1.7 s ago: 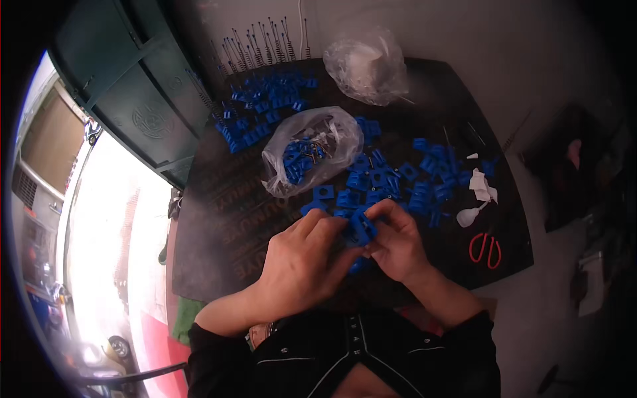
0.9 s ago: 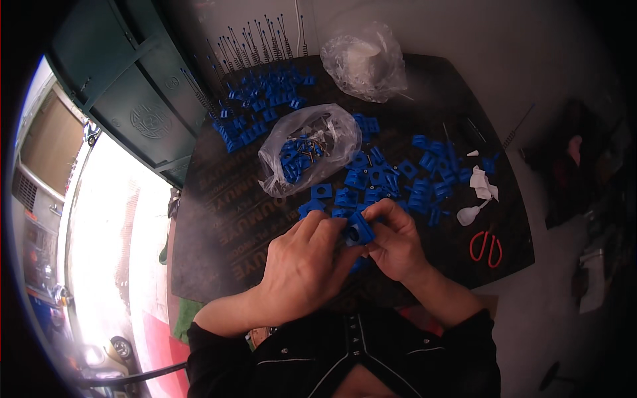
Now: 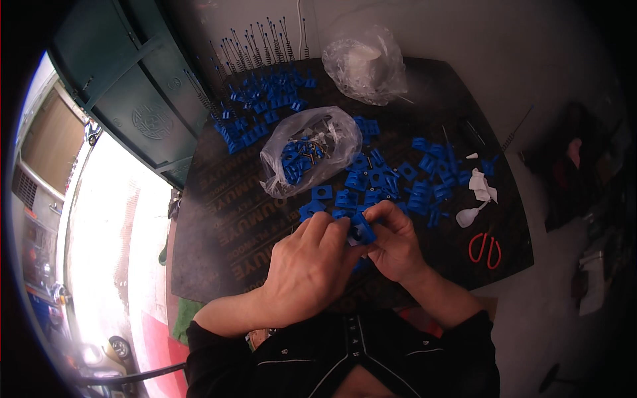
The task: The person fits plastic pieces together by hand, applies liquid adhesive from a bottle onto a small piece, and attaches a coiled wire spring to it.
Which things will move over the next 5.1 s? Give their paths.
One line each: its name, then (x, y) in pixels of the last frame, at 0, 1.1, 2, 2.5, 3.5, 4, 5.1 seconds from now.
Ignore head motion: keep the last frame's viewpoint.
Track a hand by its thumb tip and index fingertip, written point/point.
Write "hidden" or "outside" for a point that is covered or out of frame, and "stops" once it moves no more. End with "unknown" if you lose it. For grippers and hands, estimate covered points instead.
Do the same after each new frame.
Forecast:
blue square plastic piece with round hole: (361, 229) (362, 229) (368, 218) (357, 215) (351, 226) (338, 224) (337, 236)
left hand: (358, 252)/(344, 223) (361, 252)/(345, 223) (364, 247)/(347, 198) (357, 243)/(352, 205) (345, 233)/(352, 214) (325, 223)/(332, 214) (327, 239)/(330, 231)
right hand: (373, 226)/(370, 216) (373, 227)/(370, 217) (380, 220)/(376, 204) (376, 221)/(370, 205) (363, 220)/(363, 218) (345, 211)/(348, 219) (342, 223)/(350, 228)

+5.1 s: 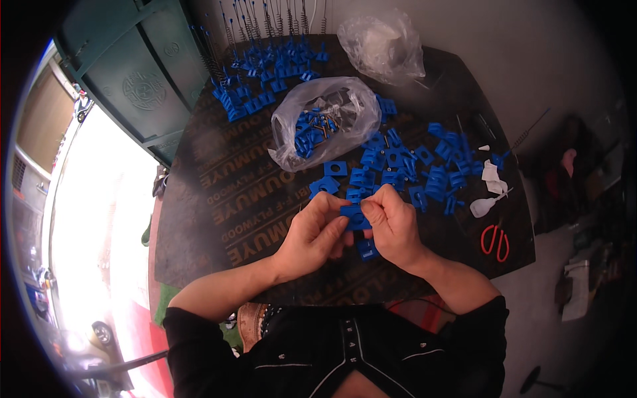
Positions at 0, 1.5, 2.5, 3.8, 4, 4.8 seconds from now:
right hand: (363, 202)/(369, 209) (359, 209)/(366, 216) (360, 209)/(361, 210) (354, 216)/(354, 204) (356, 213)/(357, 205) (358, 213)/(360, 207)

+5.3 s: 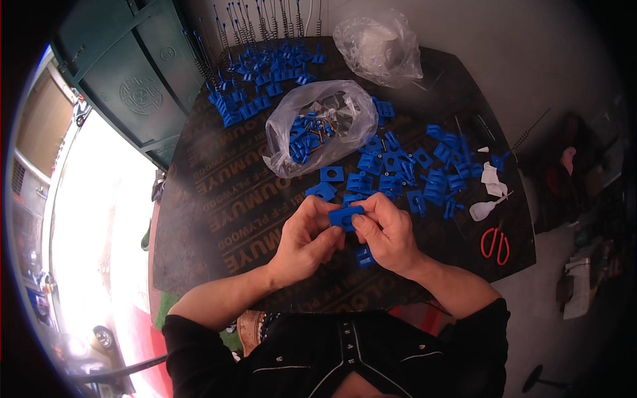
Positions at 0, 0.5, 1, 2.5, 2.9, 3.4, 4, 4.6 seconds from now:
right hand: (354, 218)/(357, 213) (352, 220)/(356, 215) (358, 214)/(356, 216) (352, 220)/(357, 221) (362, 211)/(357, 217) (377, 202)/(359, 204) (355, 220)/(358, 215) (356, 219)/(354, 207)

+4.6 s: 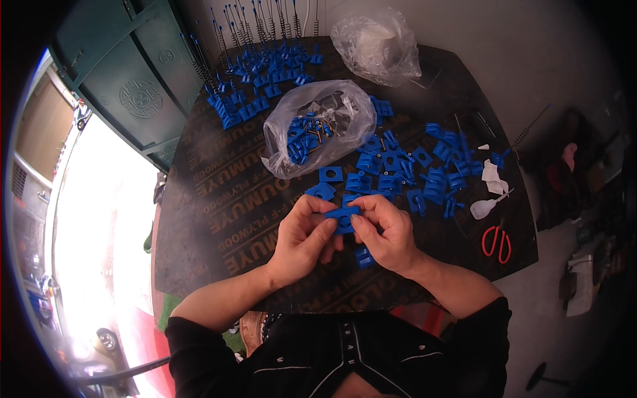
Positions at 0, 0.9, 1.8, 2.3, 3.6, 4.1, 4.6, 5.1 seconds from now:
right hand: (355, 219)/(353, 207) (356, 217)/(359, 212) (355, 217)/(362, 218) (354, 220)/(360, 222) (355, 220)/(362, 226) (353, 219)/(363, 227) (346, 229)/(353, 215) (346, 228)/(353, 215)

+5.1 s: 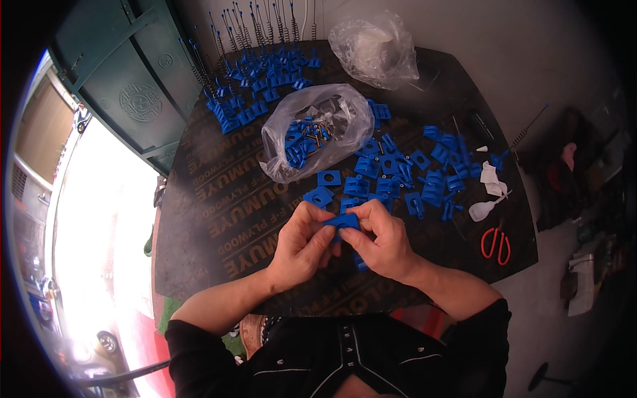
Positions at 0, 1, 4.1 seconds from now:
blue square plastic piece with round hole: (343, 223) (343, 227) (331, 216)
left hand: (331, 230)/(329, 220) (335, 234)/(334, 217) (320, 221)/(318, 206)
right hand: (345, 231)/(351, 218) (356, 216)/(357, 220) unknown

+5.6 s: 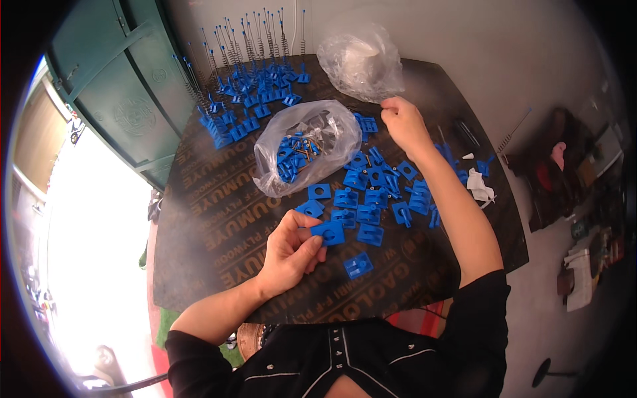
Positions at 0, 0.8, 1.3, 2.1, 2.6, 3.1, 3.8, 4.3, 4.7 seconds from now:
right hand: (385, 111)/(383, 105) (388, 94)/(387, 92) (417, 89)/(418, 94) (402, 89)/(405, 93) (413, 83)/(416, 87) (413, 78)/(427, 81) (410, 78)/(415, 81) (408, 82)/(412, 88) (423, 90)/(422, 94)

